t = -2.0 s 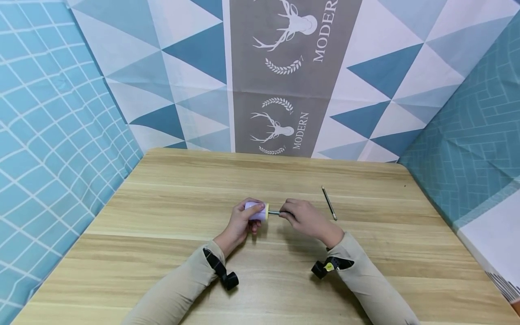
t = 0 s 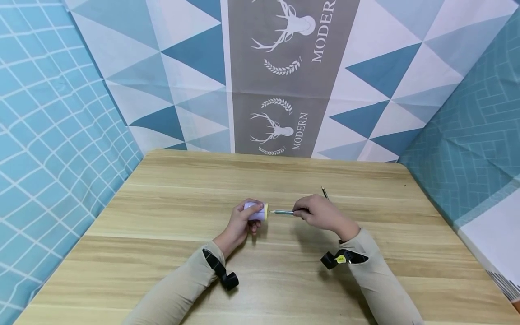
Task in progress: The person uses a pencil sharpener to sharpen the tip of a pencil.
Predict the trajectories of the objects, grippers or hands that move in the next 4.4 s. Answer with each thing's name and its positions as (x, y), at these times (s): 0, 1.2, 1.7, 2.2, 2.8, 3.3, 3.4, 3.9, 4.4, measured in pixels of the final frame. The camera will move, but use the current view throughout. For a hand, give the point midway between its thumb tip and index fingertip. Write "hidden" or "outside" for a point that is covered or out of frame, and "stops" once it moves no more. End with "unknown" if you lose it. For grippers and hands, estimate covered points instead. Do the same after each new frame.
purple pencil sharpener with yellow lid: (256, 211) (256, 212) (257, 212) (256, 211) (256, 211) (253, 205) (255, 202) (246, 188) (226, 171)
green pencil: (291, 213) (307, 208) (317, 194) (331, 192) (340, 200) (340, 205) stops
left hand: (258, 208) (257, 207) (257, 207) (258, 208) (257, 206) (252, 199) (248, 195) (238, 186) (218, 171)
right hand: (290, 216) (300, 207) (311, 193) (328, 186) (336, 195) (336, 201) stops

